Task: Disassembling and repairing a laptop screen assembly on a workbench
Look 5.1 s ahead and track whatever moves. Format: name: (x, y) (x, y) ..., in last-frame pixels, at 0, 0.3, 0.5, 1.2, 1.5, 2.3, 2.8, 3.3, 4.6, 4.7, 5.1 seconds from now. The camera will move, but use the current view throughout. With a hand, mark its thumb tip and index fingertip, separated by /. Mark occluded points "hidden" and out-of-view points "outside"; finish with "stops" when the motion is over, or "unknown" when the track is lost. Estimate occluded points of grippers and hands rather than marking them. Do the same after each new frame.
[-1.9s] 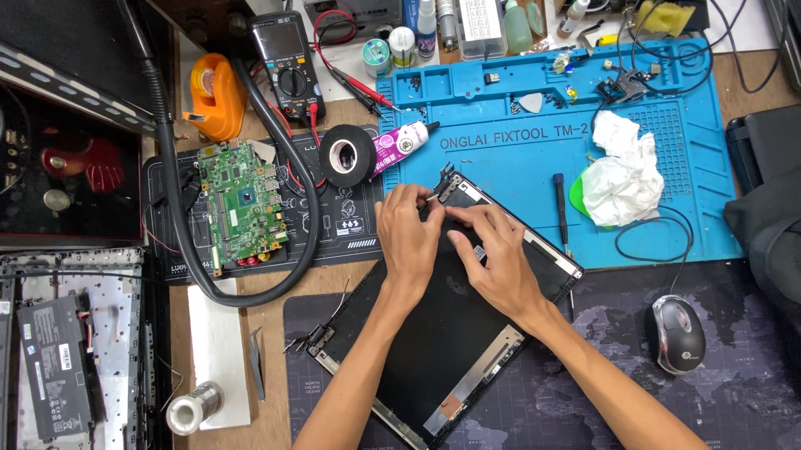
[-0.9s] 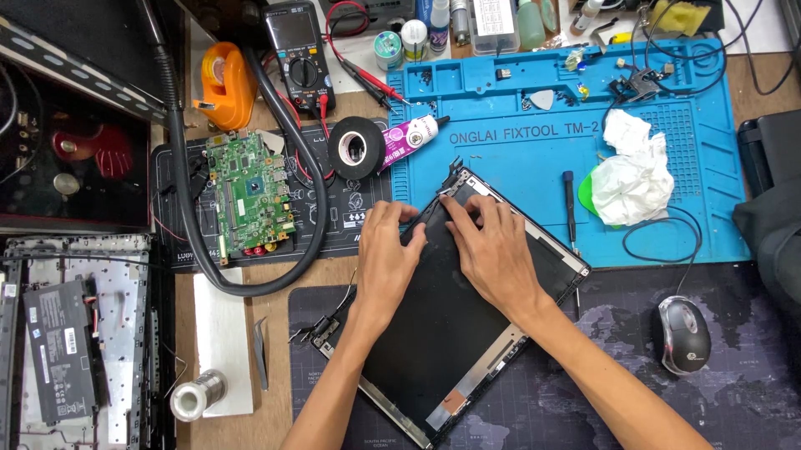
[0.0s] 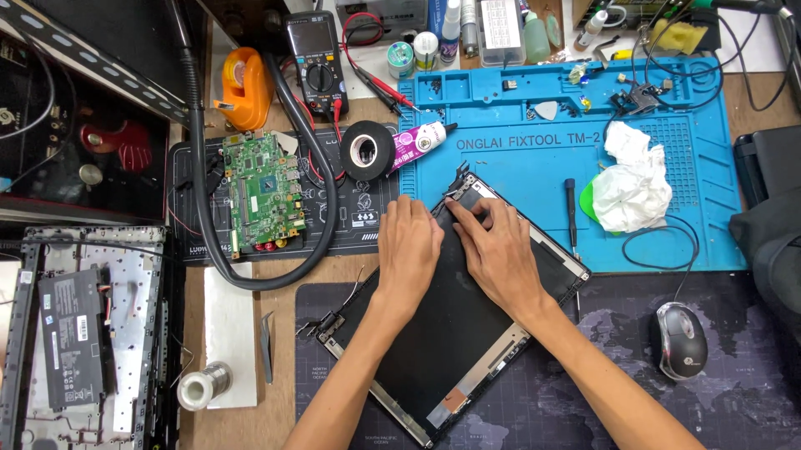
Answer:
left hand: (429, 223)/(425, 225) (428, 222)/(425, 225) (427, 217)/(425, 221) (424, 201)/(424, 207) (423, 197)/(423, 205) (424, 210)/(422, 219) (432, 226)/(428, 230) (404, 235)/(409, 230) (422, 253)/(418, 243) (420, 251)/(415, 246) (411, 235)/(411, 226)
right hand: (459, 226)/(451, 208) (461, 226)/(452, 208) (459, 226)/(452, 208) (459, 226)/(451, 207) (459, 226)/(451, 207) (461, 231)/(441, 213) (461, 230)/(437, 216) (464, 233)/(432, 220) (459, 234)/(431, 226) (459, 235)/(432, 227) (457, 231)/(455, 223)

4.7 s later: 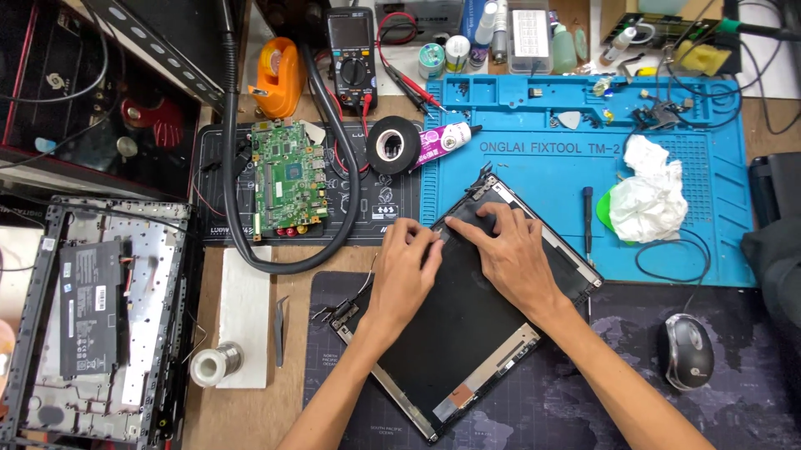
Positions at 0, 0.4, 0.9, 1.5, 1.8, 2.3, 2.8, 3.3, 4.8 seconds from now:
black laptop screen back cover: (464, 309) (462, 311) (464, 320) (464, 316) (473, 308) (454, 350) (452, 353) (444, 353) (469, 252)
left hand: (440, 245)/(435, 241) (432, 228)/(432, 220) (440, 235)/(447, 225) (440, 235)/(455, 216) (365, 283)/(378, 260) (276, 266)/(351, 275) (409, 262)/(423, 247) (398, 259)/(387, 268) (290, 221)/(343, 201)
right hand: (478, 232)/(453, 223) (477, 229)/(475, 221) (489, 232)/(512, 214) (571, 249)/(551, 250) (584, 253)/(568, 251) (551, 257)/(538, 250) (519, 247)/(510, 255) (496, 244)/(486, 254) (612, 233)/(596, 217)

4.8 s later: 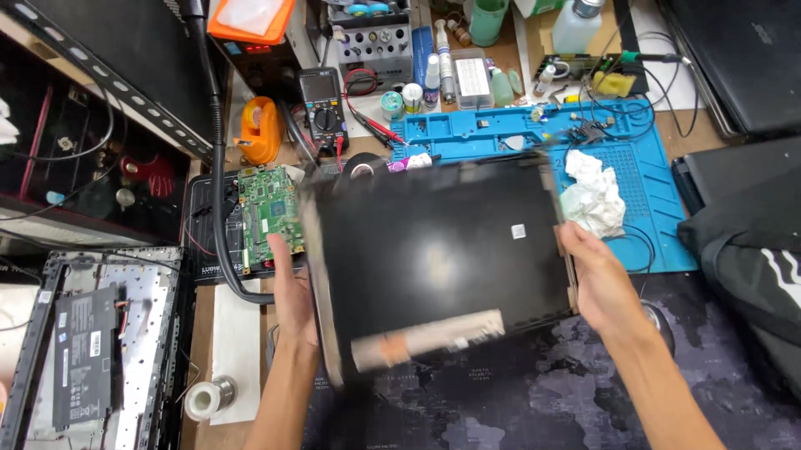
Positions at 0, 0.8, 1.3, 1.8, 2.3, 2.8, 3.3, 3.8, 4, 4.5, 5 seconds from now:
black laptop screen back cover: (441, 262) (413, 251) (394, 241) (428, 252) (420, 249) (449, 306) stops
small white tissue: (583, 166) (583, 166) (583, 166) (583, 166) (583, 166) (583, 166) (598, 146) (542, 173) (422, 244) (403, 239) (403, 247)
left hand: (277, 251)/(324, 229) (324, 277)/(336, 256) (278, 233)/(310, 239) (297, 232)/(316, 221) (306, 220)/(357, 216) (367, 227)/(412, 234) (372, 235)/(409, 238) (370, 236)/(406, 237) (369, 238)/(405, 238) (373, 242)/(406, 240) (376, 245)/(409, 243)
right hand: (562, 231)/(548, 220) (519, 239)/(524, 220) (451, 223)/(460, 182) (536, 236)/(541, 210) (503, 355)/(500, 322) (586, 189)/(589, 174) (601, 154)/(608, 154) (548, 176)/(557, 169) (443, 255)/(430, 237) (410, 264)/(391, 244) (407, 271)/(394, 256)

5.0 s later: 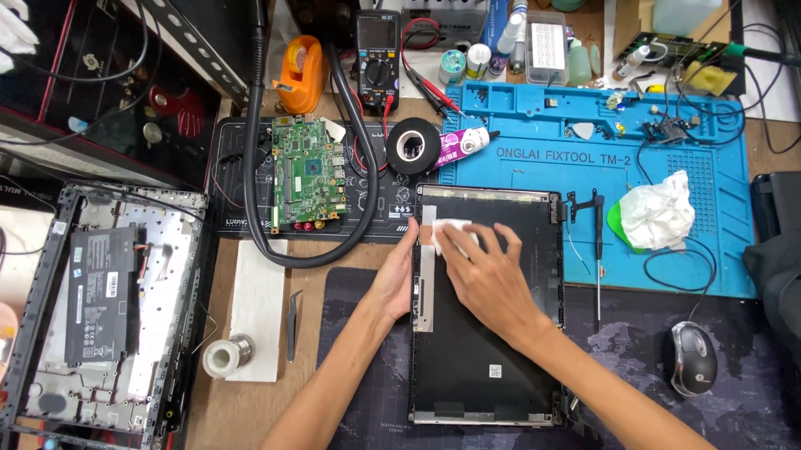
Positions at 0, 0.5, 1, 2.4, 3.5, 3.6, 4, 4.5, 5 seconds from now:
black laptop screen back cover: (487, 304) (490, 307) (489, 307) (487, 286) (487, 306) stops
small white tissue: (451, 234) (562, 200) (633, 186) stops
blue bottle with needle tip: (497, 22) (497, 22) (497, 22) (499, 6) (605, 292) (578, 300) (529, 294) (516, 294) (515, 296)
left hand: (416, 224)/(450, 227) (416, 219)/(450, 221) (422, 223)/(412, 214) (419, 228)/(414, 223) (413, 218)/(424, 206) (413, 217)/(426, 206) (413, 218)/(421, 208) (413, 217)/(428, 207) (413, 217)/(430, 207)
right hand: (450, 259)/(438, 241) (590, 194)/(580, 174) (599, 102)/(604, 118) (487, 30)/(506, 31) (630, 260)/(557, 238) (576, 258)/(533, 267) (510, 300)/(530, 290) (497, 305)/(518, 288) (496, 305)/(516, 289)

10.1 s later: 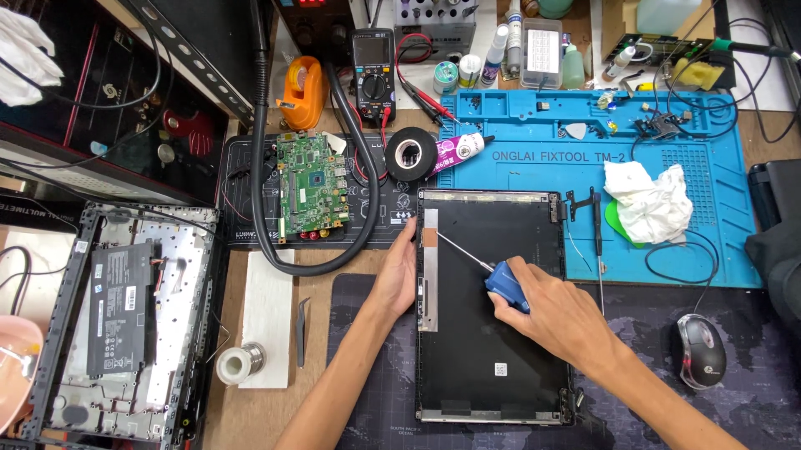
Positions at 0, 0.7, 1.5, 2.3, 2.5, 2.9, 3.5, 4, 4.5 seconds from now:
black laptop screen back cover: (492, 304) (492, 304) (492, 305) (493, 306) (492, 306) (490, 276) (489, 283) (491, 304) (498, 294)
blue bottle with needle tip: (511, 289) (507, 295) (513, 290) (584, 62) (565, 32) (508, 20) (487, 16) stops
left hand: (413, 221)/(431, 211) (412, 220)/(434, 212) (412, 221)/(426, 212) (414, 224)/(415, 217) (413, 225)/(412, 222) (410, 226)/(422, 222) (417, 233)/(411, 230) (428, 228)/(413, 214) (440, 213)/(417, 200)
right hand: (492, 301)/(513, 280) (491, 307)/(509, 283) (494, 302)/(515, 281) (559, 53)/(576, 50) (546, 16)/(559, 36) (489, 7)/outside (477, 21)/(485, 5) (617, 109)/(619, 96) (755, 296)/outside

